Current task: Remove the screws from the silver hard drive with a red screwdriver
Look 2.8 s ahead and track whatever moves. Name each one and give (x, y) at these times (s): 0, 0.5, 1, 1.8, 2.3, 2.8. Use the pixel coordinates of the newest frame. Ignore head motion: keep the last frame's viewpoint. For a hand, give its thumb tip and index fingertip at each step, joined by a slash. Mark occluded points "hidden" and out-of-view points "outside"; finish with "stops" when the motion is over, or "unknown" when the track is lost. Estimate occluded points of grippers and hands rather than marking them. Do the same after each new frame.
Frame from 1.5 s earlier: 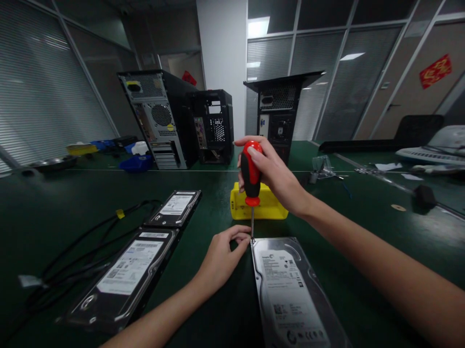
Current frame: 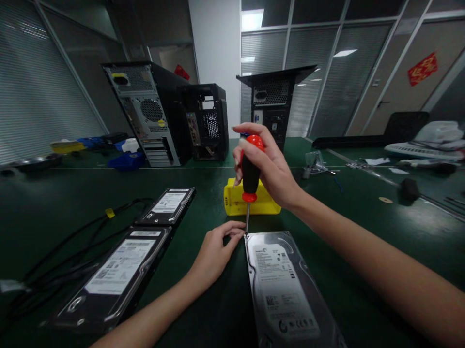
right hand: (242, 149)/(237, 133) (240, 152)/(247, 139) (235, 157)/(245, 141) (245, 145)/(236, 139) (241, 148)/(232, 138) (242, 149)/(243, 144)

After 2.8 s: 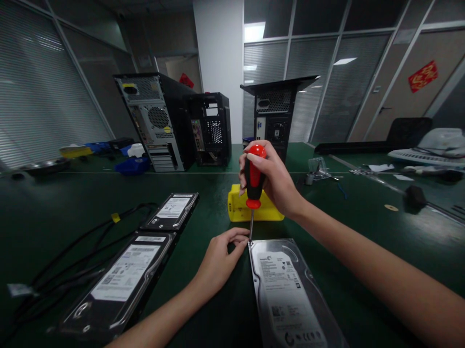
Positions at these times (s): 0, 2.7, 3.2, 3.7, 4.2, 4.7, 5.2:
red and black screwdriver: (255, 185) hidden hidden (318, 257) hidden hidden hidden

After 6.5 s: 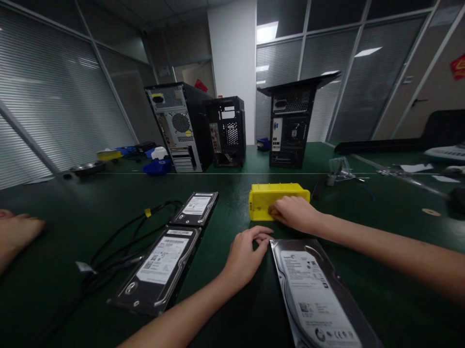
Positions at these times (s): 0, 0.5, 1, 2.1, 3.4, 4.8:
left hand: (268, 240)/(275, 234) (268, 240)/(275, 233) (269, 239)/(274, 233) (263, 230)/(268, 226) (270, 237)/(275, 233) (269, 240)/(274, 234)
right hand: (275, 214)/(271, 213) (277, 212)/(273, 212) (277, 215)/(271, 213) (275, 220)/(274, 221) (326, 239)/(319, 245) (326, 240)/(318, 244)

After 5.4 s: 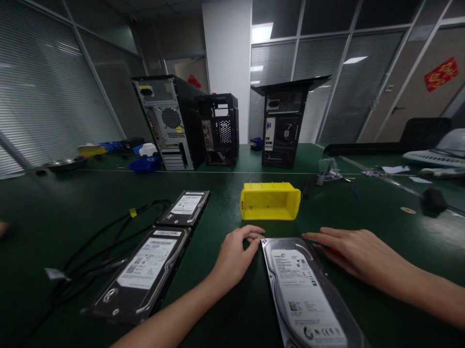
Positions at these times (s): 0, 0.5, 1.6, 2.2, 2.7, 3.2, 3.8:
red and black screwdriver: hidden (352, 218) (336, 182) (329, 181) (331, 183) (328, 187) (324, 183)
small dark screw: hidden (305, 238) (311, 238) (309, 237) (310, 236) (315, 236) (314, 236)
right hand: (323, 247)/(303, 237) (333, 217)/(313, 196) (336, 136)/(331, 124) (315, 165)/(317, 160) (327, 165)/(311, 157) (323, 160)/(304, 164) (316, 162)/(308, 163)

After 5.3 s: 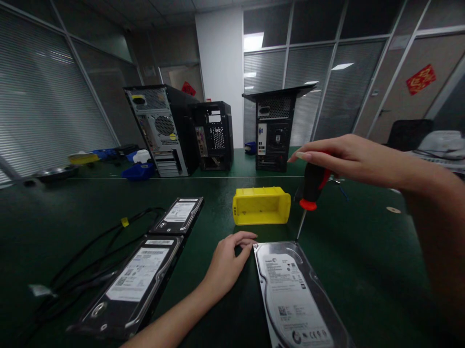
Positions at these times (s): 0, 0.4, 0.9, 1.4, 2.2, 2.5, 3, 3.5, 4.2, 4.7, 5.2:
right hand: (301, 161)/(290, 162) (299, 165)/(286, 163) (304, 162)/(286, 165) (303, 169)/(291, 168) (299, 169)/(295, 169) (305, 173)/(288, 162) (299, 171)/(289, 165) (296, 173)/(295, 166) (301, 163)/(294, 166) (303, 161)/(296, 169) (304, 166)/(307, 169)

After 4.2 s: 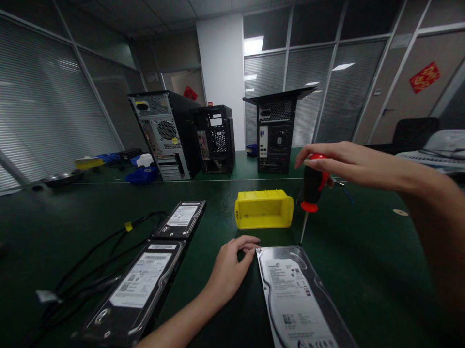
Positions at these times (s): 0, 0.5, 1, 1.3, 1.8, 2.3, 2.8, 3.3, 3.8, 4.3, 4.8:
red and black screwdriver: (312, 191) (311, 192) (317, 190) (315, 191) (321, 191) (315, 190) (316, 190) (315, 187) (318, 188) (305, 185) (307, 184)
silver hard drive: (298, 300) (298, 300) (298, 300) (298, 300) (298, 300) (298, 300) (298, 300) (300, 292) stops
small dark screw: (300, 246) (302, 245) (304, 243) (304, 244) (306, 243) (307, 242) (306, 242) (308, 239) stops
left hand: (255, 248)/(261, 242) (256, 247)/(261, 242) (257, 248)/(262, 242) (258, 245)/(262, 241) (268, 260)/(256, 233) (294, 325)/(266, 241) outside/(274, 245) outside/(274, 240) outside/(266, 243) outside/(269, 243) outside/(273, 245)
right hand: (304, 167)/(297, 170) (306, 165)/(299, 173) (307, 170)/(310, 172) (297, 170)/(317, 174) (301, 167)/(306, 169) (305, 172)/(300, 162) (303, 168)/(310, 168) (304, 169)/(310, 167) (305, 171)/(311, 169) (287, 165)/(303, 165) (291, 161)/(302, 163)

